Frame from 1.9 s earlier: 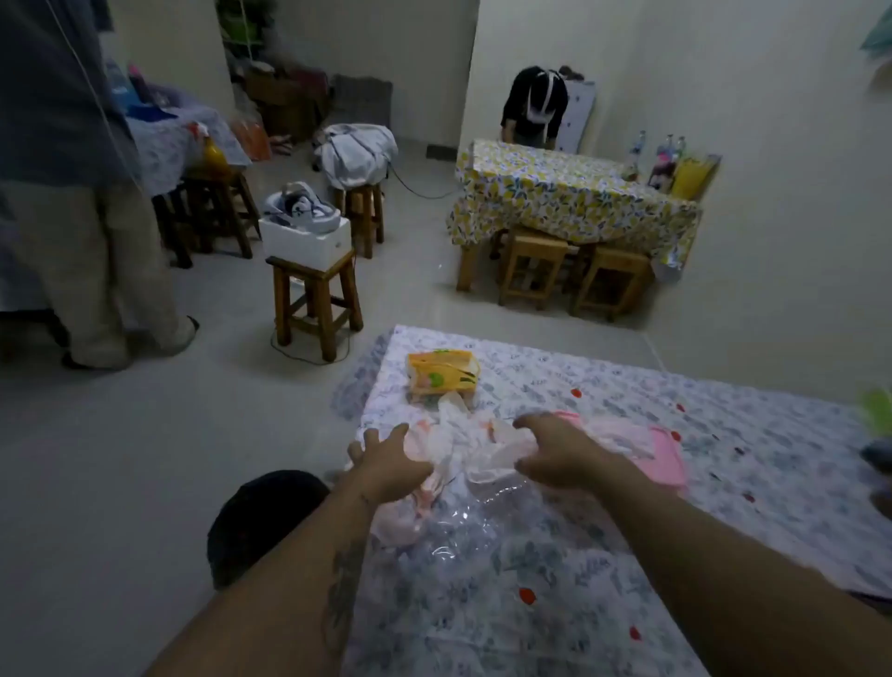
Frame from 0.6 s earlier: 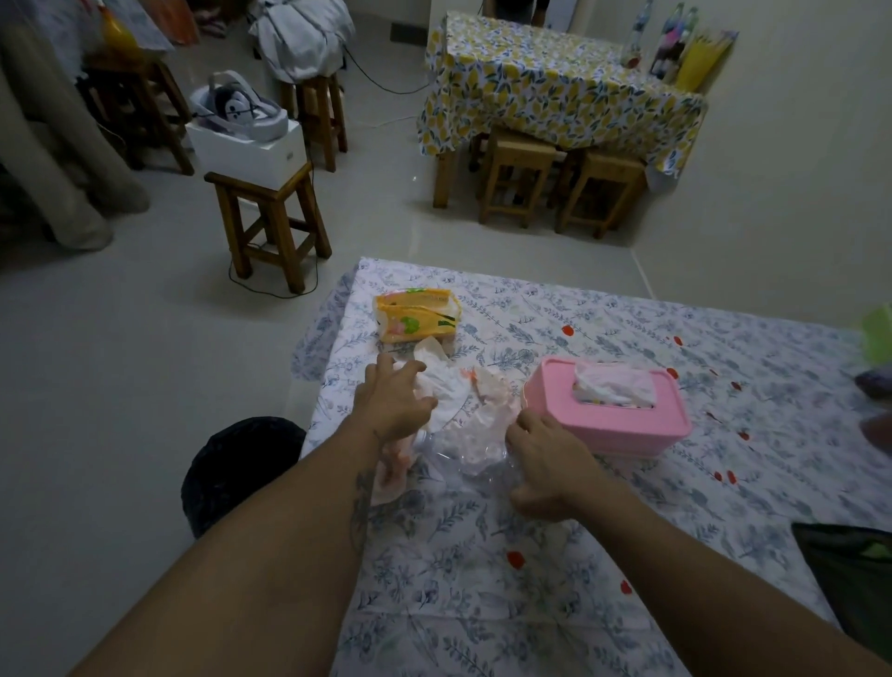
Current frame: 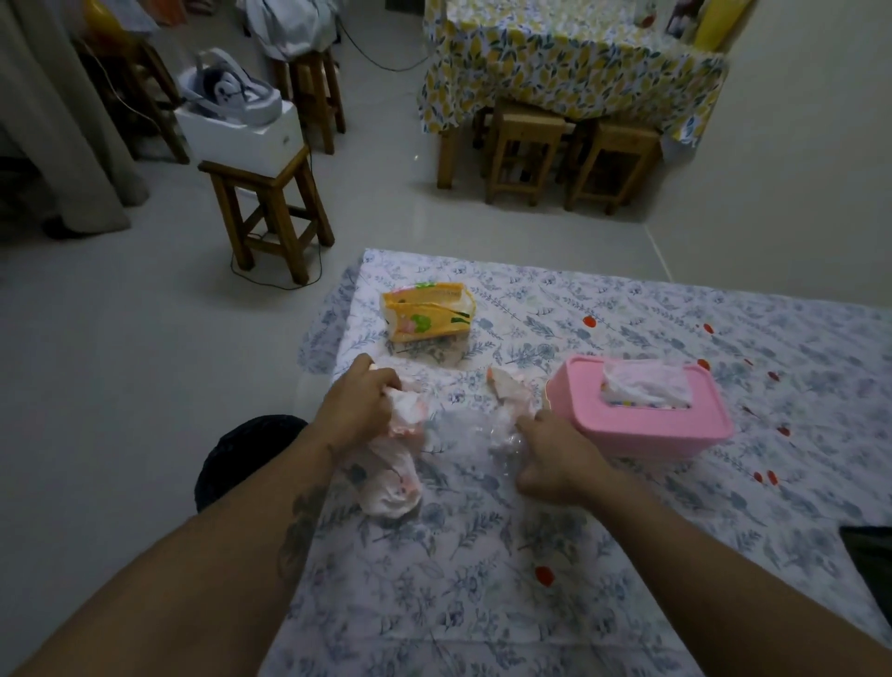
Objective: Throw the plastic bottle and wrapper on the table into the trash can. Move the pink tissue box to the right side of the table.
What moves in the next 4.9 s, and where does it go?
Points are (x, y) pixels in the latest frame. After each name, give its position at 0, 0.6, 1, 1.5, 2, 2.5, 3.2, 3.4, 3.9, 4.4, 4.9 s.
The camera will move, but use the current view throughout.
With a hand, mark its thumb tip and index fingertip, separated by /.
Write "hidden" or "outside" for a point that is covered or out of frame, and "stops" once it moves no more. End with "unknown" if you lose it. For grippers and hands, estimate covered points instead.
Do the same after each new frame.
clear plastic bottle: (481, 436) (470, 402) (491, 383) (531, 372) (467, 369) (325, 385) (291, 482) (271, 475) (271, 475) hidden hidden
yellow wrapper: (428, 313) (428, 313) (428, 313) (445, 310) (384, 326) (201, 383) (242, 479) (254, 483) (283, 495) (283, 495) hidden
crumpled stained tissues: (399, 433) (406, 459) (405, 354) (425, 324) (344, 329) (150, 418) (243, 469) (227, 450) (192, 473) hidden hidden
crumpled white tissue: (510, 395) hidden hidden hidden hidden hidden (264, 470) (261, 454) (211, 458) hidden hidden
left hand: (378, 391)/(398, 390) (407, 515)/(402, 426) (405, 362)/(403, 324) (418, 336)/(410, 295) (349, 337)/(339, 327) (171, 425)/(171, 423) (227, 470)/(219, 484) (224, 466)/(223, 465) (210, 428)/(220, 416) (264, 558)/(276, 519) (483, 649)/(498, 599)
right hand: (521, 475)/(514, 428) (491, 440)/(493, 411) (472, 416)/(498, 375) (500, 386)/(524, 365) (445, 397)/(456, 381) (284, 394)/(304, 386) (254, 439)/(269, 454) (259, 449)/(277, 451) (238, 436)/(256, 429) (298, 640)/(342, 581) outside

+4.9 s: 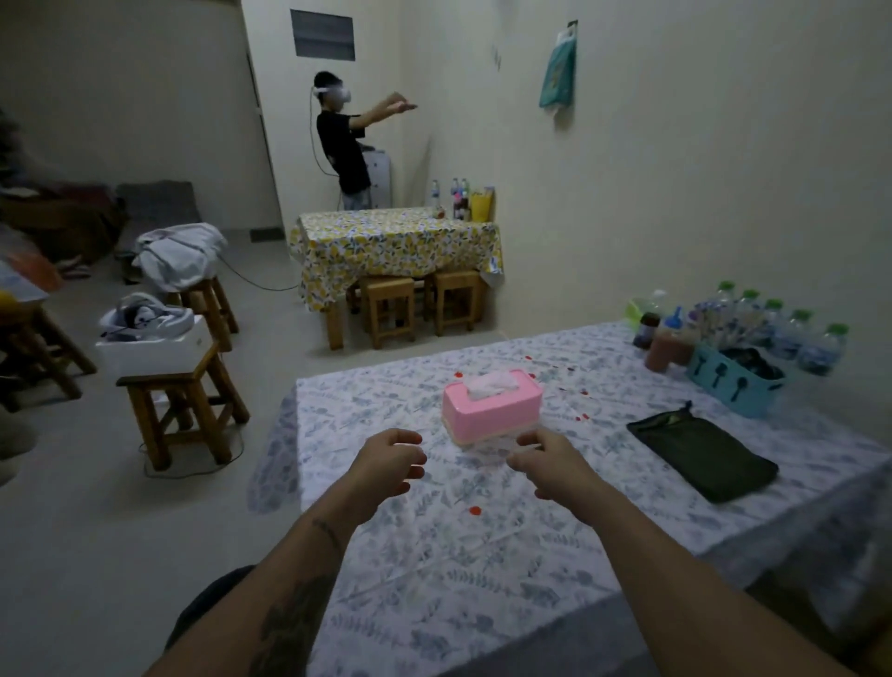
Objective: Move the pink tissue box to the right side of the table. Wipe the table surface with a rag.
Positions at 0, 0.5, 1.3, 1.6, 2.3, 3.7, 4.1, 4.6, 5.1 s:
pink tissue box: (492, 405) (492, 405) (520, 388) (602, 363) (637, 367) stops
dark green rag: (701, 452) (701, 452) (701, 452) (701, 452) (701, 452) (707, 443) (649, 440) (638, 441) (577, 438)
left hand: (420, 455)/(423, 443) (460, 411)/(455, 405) (500, 373)/(487, 364) (580, 335)/(571, 327) (634, 343)/(632, 333) (522, 438)/(495, 418) stops
right hand: (507, 457)/(517, 442) (545, 408)/(552, 400) (563, 375)/(568, 380) (653, 365)/(652, 366) (673, 372)/(687, 373) (684, 453)/(684, 431) (641, 446)/(628, 426) (632, 449)/(620, 422) (580, 453)/(554, 436)

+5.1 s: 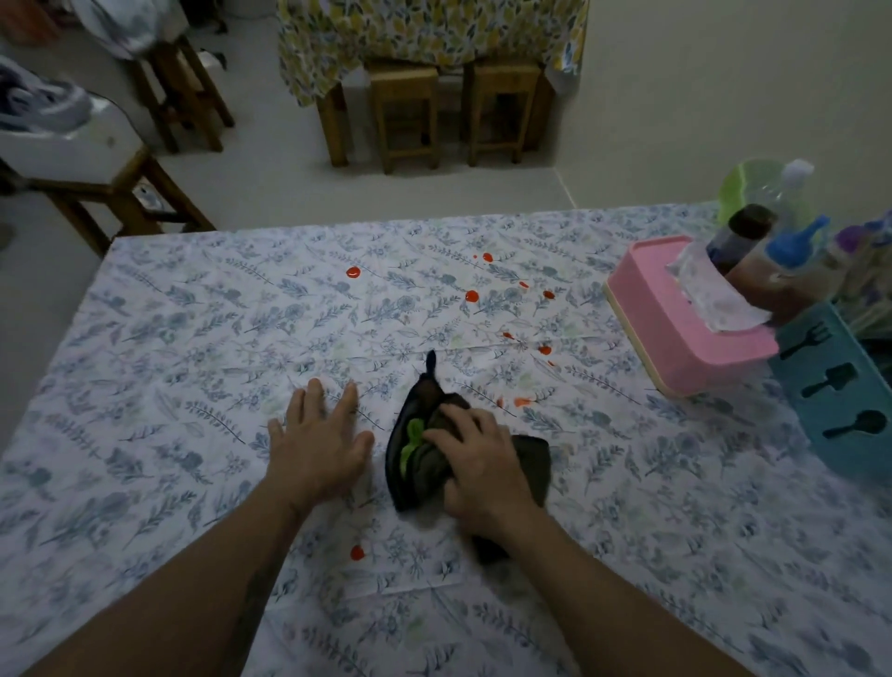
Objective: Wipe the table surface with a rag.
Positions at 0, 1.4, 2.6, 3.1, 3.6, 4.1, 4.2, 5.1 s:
dark green rag: (460, 454) outside (139, 570) (153, 622) (210, 512) outside outside outside
left hand: (369, 425)/(349, 375) (44, 596)/(37, 539) (35, 616)/(18, 558) (33, 617)/(16, 558) (37, 617)/(20, 557) outside outside outside
right hand: (453, 482)/(431, 433) (327, 636)/(352, 560) (219, 546)/(227, 476) (228, 612)/(249, 538) (286, 496)/(275, 430) outside/(50, 607) (51, 675)/(58, 588) outside/(15, 505)

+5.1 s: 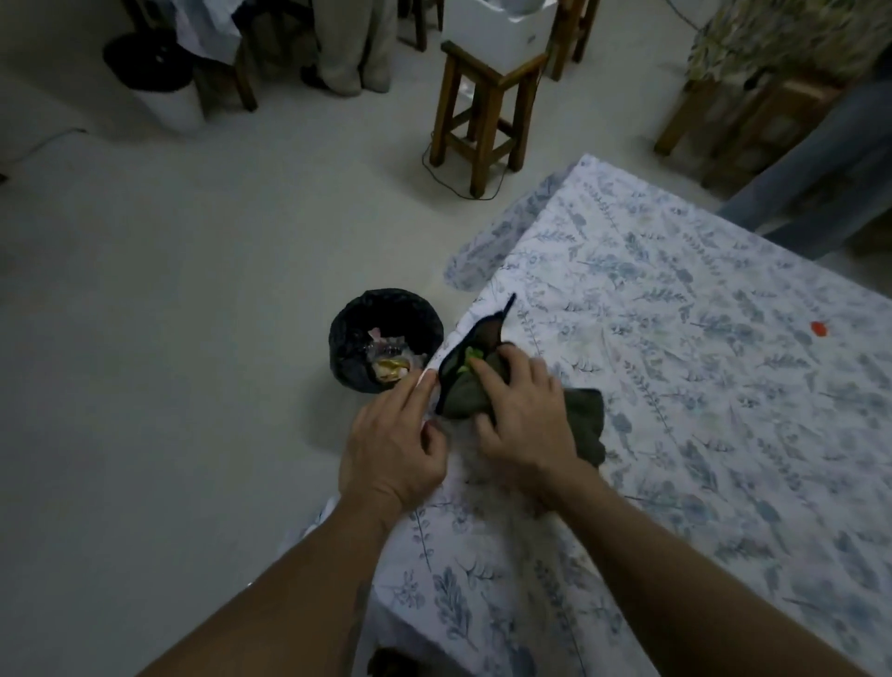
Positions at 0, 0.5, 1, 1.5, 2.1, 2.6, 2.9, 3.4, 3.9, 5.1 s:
dark green rag: (513, 391) (653, 401) (602, 382) (774, 315) (609, 257) (674, 253) (603, 261) (733, 323) (707, 406) (726, 297)
left hand: (432, 429)/(427, 374) (431, 428)/(426, 375) (514, 318)/(504, 284) (525, 308)/(504, 275) (523, 310)/(504, 273) (522, 311)/(503, 272) (523, 309)/(504, 272) (527, 308)/(507, 272) (602, 308)/(587, 278) (642, 296)/(616, 262)
right hand: (477, 410)/(481, 361) (654, 390)/(671, 371) (553, 398)/(548, 349) (749, 315)/(758, 280) (592, 272)/(579, 231) (635, 249)/(639, 222) (579, 272)/(570, 235) (696, 320)/(707, 286) (673, 434)/(668, 384) (696, 306)/(702, 262)

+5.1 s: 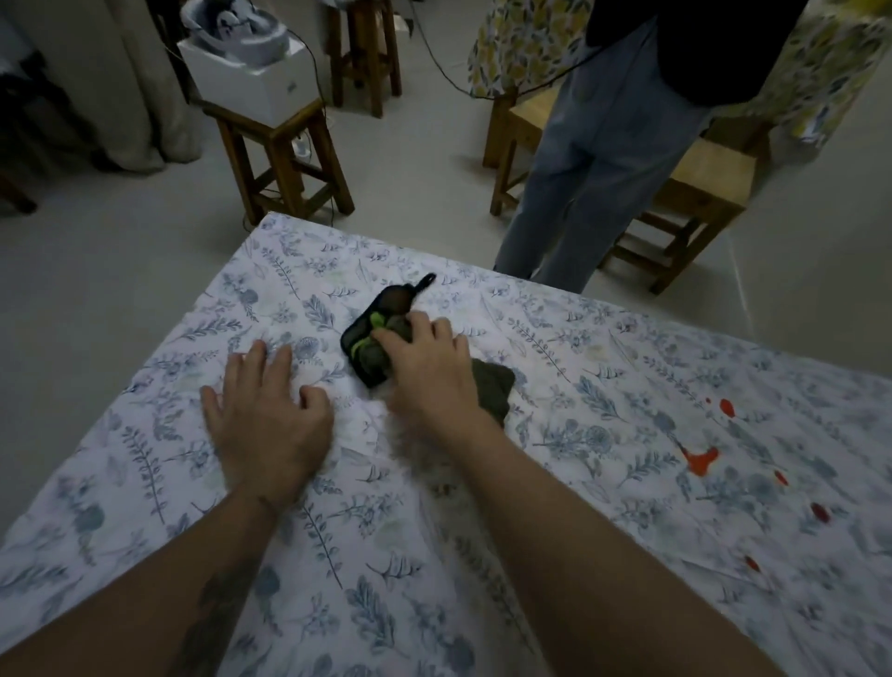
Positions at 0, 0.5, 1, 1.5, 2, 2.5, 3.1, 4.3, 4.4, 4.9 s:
dark green rag: (421, 356) (610, 363) (511, 381) (611, 556) (594, 565) (848, 522) (697, 429) (823, 406) (772, 404) (743, 425)
left hand: (306, 388)/(282, 348) (307, 386)/(279, 346) (309, 388)/(283, 346) (316, 407)/(307, 358) (511, 445)/(486, 396) (520, 450)/(493, 398) stops
right hand: (387, 377)/(382, 323) (582, 351)/(588, 319) (480, 390)/(478, 342) (584, 546)/(578, 485) (557, 599)/(542, 519) (823, 527)/(820, 464) (665, 443)/(662, 387) (803, 396)/(794, 365) (744, 398)/(737, 364) (721, 425)/(718, 376)

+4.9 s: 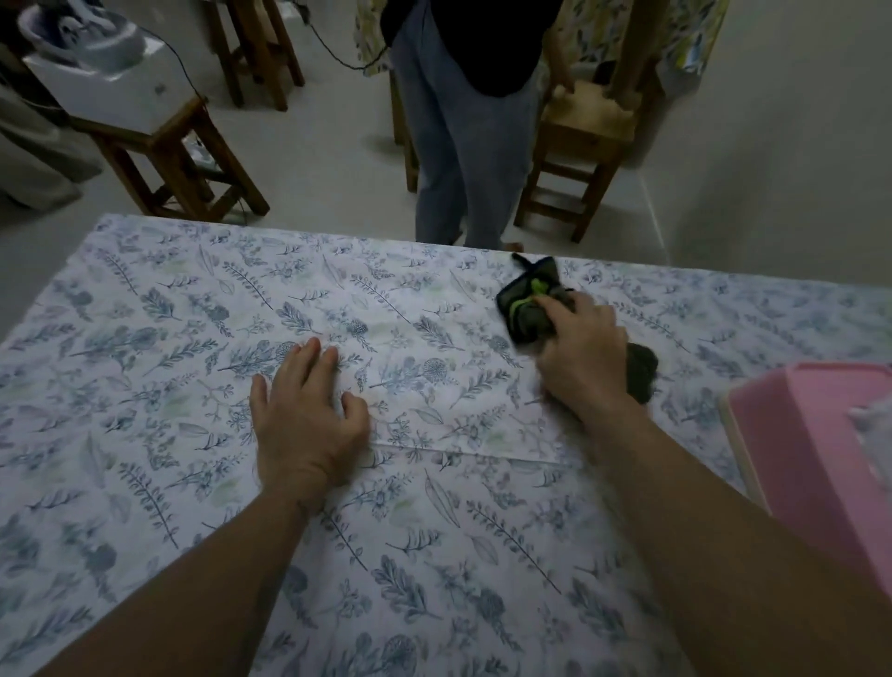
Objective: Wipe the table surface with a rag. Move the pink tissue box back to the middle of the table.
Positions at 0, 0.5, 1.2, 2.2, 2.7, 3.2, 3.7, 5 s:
pink tissue box: (822, 461) (822, 461) (822, 461) (822, 461) (822, 461) (822, 461) (822, 461) (829, 478)
dark green rag: (569, 332) (552, 465) (570, 675) outside outside outside outside outside
left hand: (350, 394)/(329, 348) (353, 407)/(333, 350) (263, 597)/(273, 508) (322, 644)/(332, 561) outside outside outside outside/(848, 461)
right hand: (549, 336)/(544, 292) (528, 476)/(522, 416) (530, 660)/(558, 594) outside outside outside outside outside

